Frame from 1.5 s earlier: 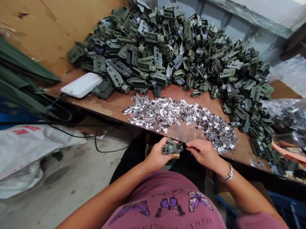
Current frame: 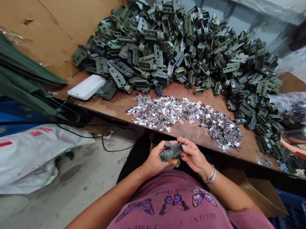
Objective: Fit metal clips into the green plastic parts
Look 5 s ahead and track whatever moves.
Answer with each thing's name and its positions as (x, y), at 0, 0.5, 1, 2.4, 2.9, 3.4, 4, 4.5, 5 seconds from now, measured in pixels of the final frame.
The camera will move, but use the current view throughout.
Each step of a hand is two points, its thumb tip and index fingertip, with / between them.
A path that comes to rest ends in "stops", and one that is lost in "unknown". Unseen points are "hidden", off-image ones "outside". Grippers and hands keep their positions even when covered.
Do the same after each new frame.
green plastic part: (172, 152) (169, 150) (170, 147) (169, 151) (166, 149) (158, 144) hidden hidden hidden
green plastic part: (199, 90) (199, 90) (199, 90) (199, 90) (199, 90) (199, 90) (197, 90) (175, 146) (173, 145)
left hand: (178, 162)/(175, 146) (175, 143)/(174, 141) (177, 149)/(175, 143) (176, 154)/(171, 149) (177, 158)/(172, 146) (162, 146)/(160, 150) (174, 144)/(172, 141) (174, 138)/(177, 141) (179, 144)/(176, 143)
right hand: (181, 147)/(178, 140) (182, 122)/(183, 123) (175, 143)/(175, 144) (175, 148)/(172, 149) (184, 142)/(181, 137) (199, 116)/(198, 115) (199, 90)/(198, 90) (188, 140)/(179, 137) (200, 132)/(198, 132)

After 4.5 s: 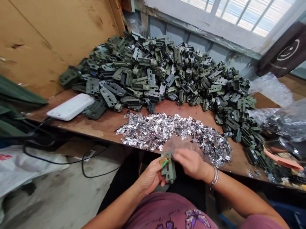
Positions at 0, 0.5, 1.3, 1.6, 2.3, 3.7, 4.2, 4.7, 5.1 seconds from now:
green plastic part: (169, 167) (166, 167) (170, 172) (169, 175) (155, 175) (158, 173) (138, 183) (143, 185) hidden
small metal clip: hidden (191, 147) (184, 167) (179, 168) hidden hidden hidden hidden hidden
left hand: (167, 159)/(171, 161) (173, 165)/(169, 164) (177, 180)/(174, 166) (176, 183)/(172, 168) (157, 171)/(161, 164) (166, 180)/(161, 173) (139, 167)/(146, 170) (154, 168)/(150, 177) (168, 168)/(166, 159)
right hand: (182, 159)/(173, 157) (193, 148)/(191, 149) (185, 169)/(182, 170) (182, 170)/(179, 170) (166, 159)/(162, 159) (166, 173)/(160, 171) (171, 166)/(168, 166) (161, 130)/(159, 128) (147, 111)/(153, 107)

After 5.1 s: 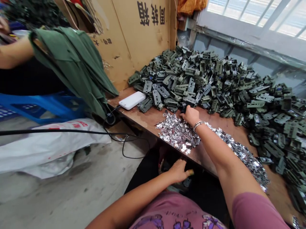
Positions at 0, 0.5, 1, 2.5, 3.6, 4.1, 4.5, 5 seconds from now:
green plastic part: (184, 109) (192, 137) (198, 150) (194, 177) (193, 181) (190, 175) (193, 174) (190, 176)
left hand: (192, 172)/(189, 163) (186, 151)/(189, 155) (209, 155)/(200, 151) (204, 190)/(201, 175) (200, 199)/(199, 176) (200, 170)/(198, 168) (200, 178)/(199, 168) (195, 185)/(192, 177)
right hand: (183, 114)/(187, 110) (198, 146)/(197, 140) (214, 150)/(212, 148) (210, 185)/(203, 182) (207, 181)/(201, 167) (215, 157)/(213, 158) (202, 170)/(202, 171) (197, 178)/(192, 176)

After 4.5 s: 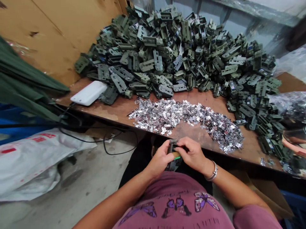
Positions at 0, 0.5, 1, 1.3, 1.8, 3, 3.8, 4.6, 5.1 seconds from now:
green plastic part: (173, 153) (170, 155) (149, 155) (143, 163) (170, 149) hidden hidden hidden hidden
green plastic part: (166, 91) (166, 91) (166, 91) (166, 91) hidden (175, 153) (179, 149) (180, 153) (180, 153)
small metal clip: hidden hidden hidden hidden hidden hidden (198, 136) (190, 151) hidden
left hand: (178, 154)/(178, 146) (175, 161)/(171, 155) (150, 144)/(154, 150) (148, 144)/(152, 152) (177, 150)/(175, 150) (183, 153)/(177, 151) (186, 153)/(182, 147) (187, 161)/(185, 149) (187, 159)/(183, 150)
right hand: (178, 147)/(178, 148) (175, 155)/(170, 155) (182, 131)/(179, 131) (171, 104)/(172, 98) unknown

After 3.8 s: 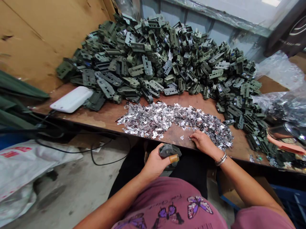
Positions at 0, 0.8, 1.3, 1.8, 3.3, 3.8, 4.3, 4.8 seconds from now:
green plastic part: (170, 153) (172, 157) (171, 157) (167, 158) (155, 161) (145, 164) (156, 161) (162, 158)
small metal clip: (190, 138) (181, 153) hidden hidden hidden hidden hidden hidden
small metal clip: hidden hidden hidden hidden hidden hidden (172, 138) (166, 148)
left hand: (177, 156)/(173, 150) (179, 164)/(177, 152) (178, 163)/(175, 154) (174, 165)/(171, 154) (155, 158)/(161, 152) (150, 153)/(150, 153) (161, 151)/(160, 152) (168, 159)/(167, 150)
right hand: (192, 138)/(189, 139) (185, 155)/(182, 155) (187, 153)/(180, 151) (185, 157)/(182, 151) (165, 149)/(163, 144) (168, 137)/(168, 139) (173, 139)/(175, 140) (167, 149)/(168, 150)

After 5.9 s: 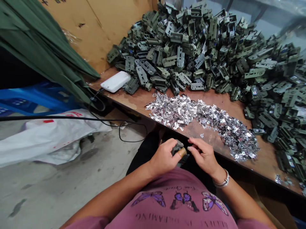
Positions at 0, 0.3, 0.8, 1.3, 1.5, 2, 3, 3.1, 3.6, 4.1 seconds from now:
green plastic part: (178, 149) (167, 141) (161, 155) hidden hidden hidden hidden hidden hidden hidden
green plastic part: (197, 86) (197, 86) (197, 86) (195, 85) (197, 87) (185, 139) (181, 150) (180, 151) (180, 150) (179, 152)
left hand: (185, 154)/(178, 153) (171, 143)/(171, 141) (172, 144)/(168, 149) (187, 145)/(185, 145) (189, 149)/(185, 153) (189, 141)/(185, 138) (189, 158)/(186, 147) (189, 159)/(187, 148) (187, 158)/(184, 150) (183, 159)/(183, 150)
right hand: (189, 148)/(185, 142) (195, 145)/(193, 141) (202, 122)/(201, 119) (200, 89)/(197, 82) (203, 90)/(200, 89) (196, 136)/(193, 134) (197, 152)/(191, 151) (196, 154)/(189, 152) (194, 153)/(190, 149) (190, 153)/(184, 148)

